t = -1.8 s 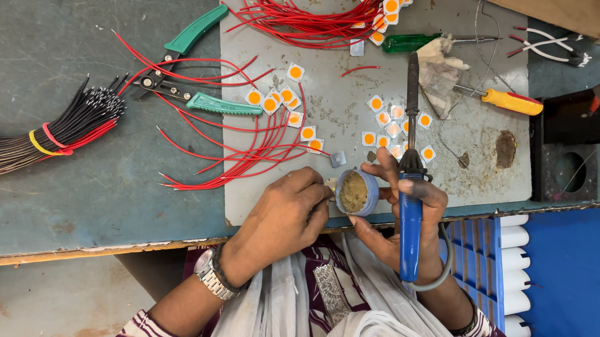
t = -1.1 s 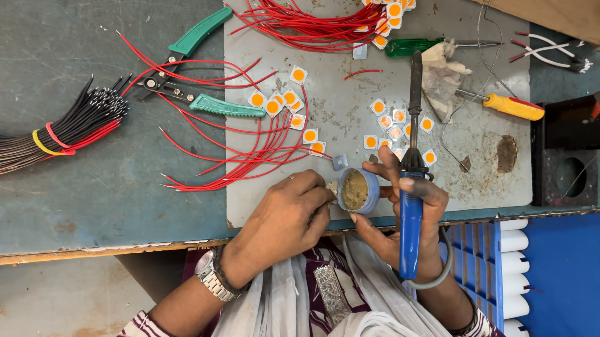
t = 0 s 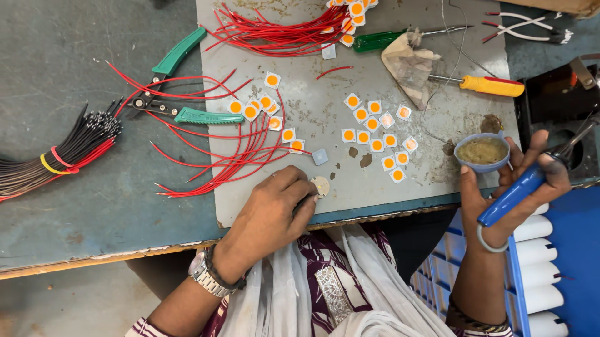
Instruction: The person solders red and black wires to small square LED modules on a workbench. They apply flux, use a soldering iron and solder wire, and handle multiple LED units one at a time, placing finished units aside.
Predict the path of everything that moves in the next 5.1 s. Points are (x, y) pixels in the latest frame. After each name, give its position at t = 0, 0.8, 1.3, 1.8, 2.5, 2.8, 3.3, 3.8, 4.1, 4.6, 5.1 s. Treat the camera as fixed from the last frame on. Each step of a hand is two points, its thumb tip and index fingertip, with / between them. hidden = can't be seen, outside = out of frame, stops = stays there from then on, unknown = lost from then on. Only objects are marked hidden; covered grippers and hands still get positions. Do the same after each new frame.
blue soldering iron: (531, 180) (371, 209) (351, 192) (350, 192) (349, 195) (385, 215) (461, 244) (438, 236) (430, 232) (443, 222) (443, 227)
left hand: (313, 200)/(313, 192) (315, 199)/(313, 190) (310, 195)/(307, 187) (308, 197)/(305, 190) (308, 197)/(304, 191) (309, 196)/(304, 191) (310, 196)/(304, 192) (309, 197)/(302, 194) (307, 197)/(301, 195) (307, 198)/(299, 195) (308, 200)/(308, 193)
right hand: (462, 167)/(528, 166) (334, 214)/(360, 194) (319, 201)/(339, 177) (318, 202)/(338, 177) (317, 206)/(336, 182) (361, 216)/(375, 190) (432, 232)/(427, 215) (396, 224)/(390, 212) (389, 221)/(382, 212) (412, 215)/(406, 204) (408, 219)/(405, 212)

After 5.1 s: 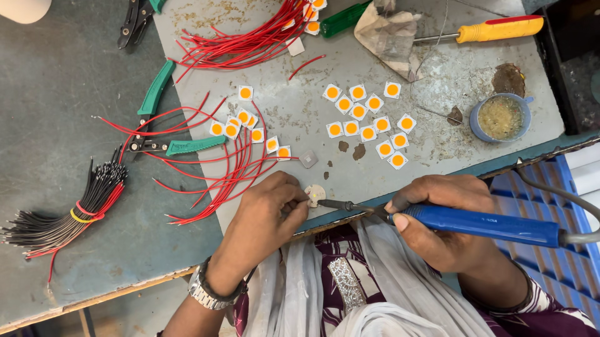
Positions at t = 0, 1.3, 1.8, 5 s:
blue soldering iron: (441, 218) (435, 220) (439, 224) outside
left hand: (304, 206)/(304, 199) (305, 205)/(302, 202) (305, 205)/(302, 202) (196, 235)/(185, 199)
right hand: (400, 214)/(398, 206) (395, 212)/(396, 204) (400, 214)/(401, 203) outside

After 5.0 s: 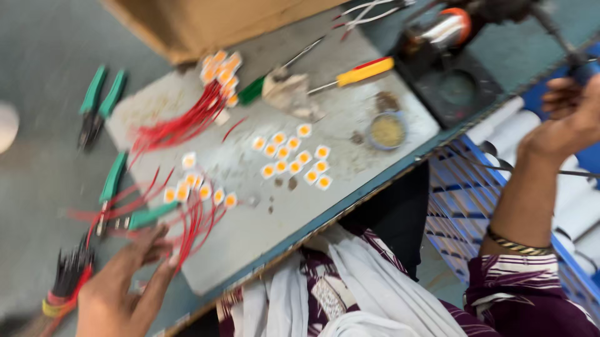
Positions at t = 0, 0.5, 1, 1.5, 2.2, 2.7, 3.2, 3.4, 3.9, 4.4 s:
blue soldering iron: (583, 73) hidden hidden hidden hidden hidden hidden (549, 53) (549, 53) hidden
small bunch of red-wired LED modules: (195, 221) (195, 221) (194, 212) (200, 221) (192, 208) (159, 43) (196, 100) hidden hidden hidden
large bunch of red-wired LED modules: (189, 122) (189, 122) (189, 122) (189, 122) (189, 122) (189, 122) (197, 108) (198, 109) (189, 103) (189, 149)
cluster of unwired square LED modules: (294, 157) (294, 157) (294, 157) (294, 157) (294, 157) (294, 157) (280, 148) (289, 151) (296, 124) (291, 109)
left hand: (169, 261)/(154, 229) (182, 242)/(169, 234) (207, 232)/(168, 217) (185, 256)/(184, 254) (182, 218)/(189, 220) (155, 61)/(143, 53) (207, 128)/(181, 116) (194, 121)/(189, 118) (199, 115)/(194, 112) (212, 141)/(194, 124)

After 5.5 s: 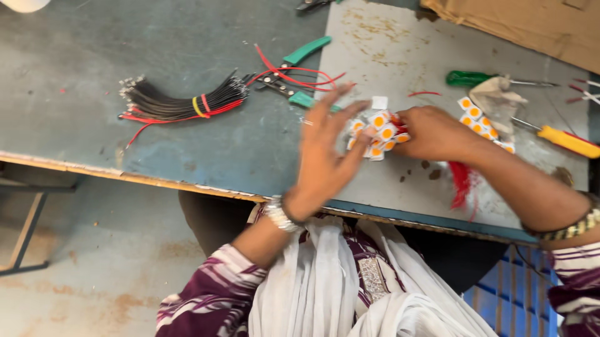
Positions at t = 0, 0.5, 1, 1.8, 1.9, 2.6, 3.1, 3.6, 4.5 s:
banded bundle of black and red wires: (201, 106) (175, 86) (268, 179) (278, 185) (267, 182) (264, 163) (274, 168) (295, 163) (320, 196)
large bunch of red-wired LED modules: (417, 134) (405, 120) (409, 81) stops
small bunch of black wires: hidden hidden hidden hidden hidden hidden (287, 127) (318, 130) (389, 132)
left hand: (357, 130)/(354, 107) (216, 91)/(200, 59) (280, 165)/(276, 145) (288, 168)/(284, 159) (277, 167)/(276, 152) (261, 144)/(279, 148) (280, 152)/(283, 137) (304, 147)/(306, 137) (327, 198)/(330, 179)
right hand: (391, 152)/(400, 134) (391, 143)/(386, 98) (301, 156)/(293, 138) (413, 102)/(410, 94) (525, 67)/(509, 59) (286, 135)/(288, 125) (280, 135)/(282, 139) (328, 127)/(313, 129) (469, 77)/(444, 88)

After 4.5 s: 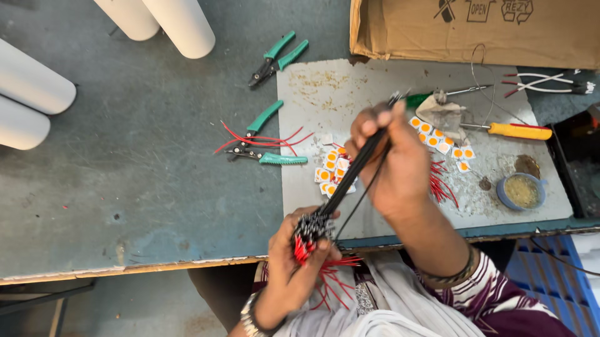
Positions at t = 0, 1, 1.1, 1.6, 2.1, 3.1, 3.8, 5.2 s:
banded bundle of black and red wires: (311, 245) (140, 173) stops
large bunch of red-wired LED modules: (398, 173) (398, 173) (398, 173) (398, 173) (398, 173) (398, 173) (398, 173) (375, 161)
small bunch of black wires: (356, 168) (379, 188) (385, 197) (355, 219) (312, 206) (356, 221) (346, 215) (236, 193)
left hand: (319, 245)/(318, 224) (381, 179)/(387, 172) (393, 200)/(405, 203) (330, 219)/(361, 228) (310, 214)/(315, 211) (360, 225)/(360, 233) (351, 215)/(362, 211) (269, 182)/(265, 183)
right hand: (409, 104)/(390, 120) (397, 154)/(377, 158) (405, 175)/(385, 177) (391, 210)/(360, 227) (341, 211)/(324, 188) (364, 217)/(362, 193) (363, 212)/(355, 204) (318, 158)/(319, 150)

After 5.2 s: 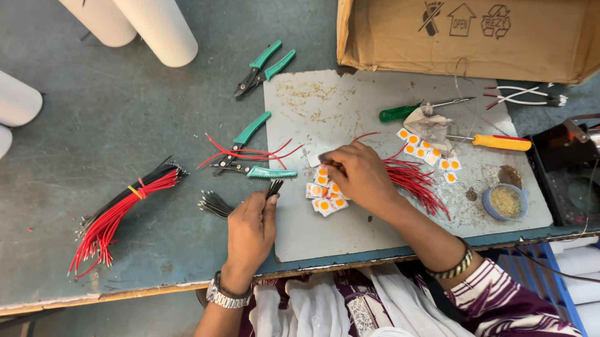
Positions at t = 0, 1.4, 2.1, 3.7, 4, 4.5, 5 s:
blue soldering iron: hidden hidden hidden (485, 199) (347, 192) (321, 189) (316, 190)
large bunch of red-wired LED modules: (386, 174) (380, 173) (376, 173) (368, 172) stops
small bunch of black wires: (239, 212) (237, 223) (246, 238) (238, 239) stops
square LED module with red wire: hidden (316, 209) (299, 215) (292, 212) stops
left hand: (275, 198)/(270, 199) (277, 235)/(276, 223) (292, 246)/(284, 235) (286, 250)/(278, 235) (288, 252)/(279, 233) (288, 251)/(281, 228) (289, 249)/(282, 226)
right hand: (325, 171)/(326, 162) (316, 218)/(309, 206) (305, 216)/(298, 207) (511, 202)/(514, 203) (366, 195)/(374, 195) (331, 198)/(341, 197) (332, 199)/(344, 198)

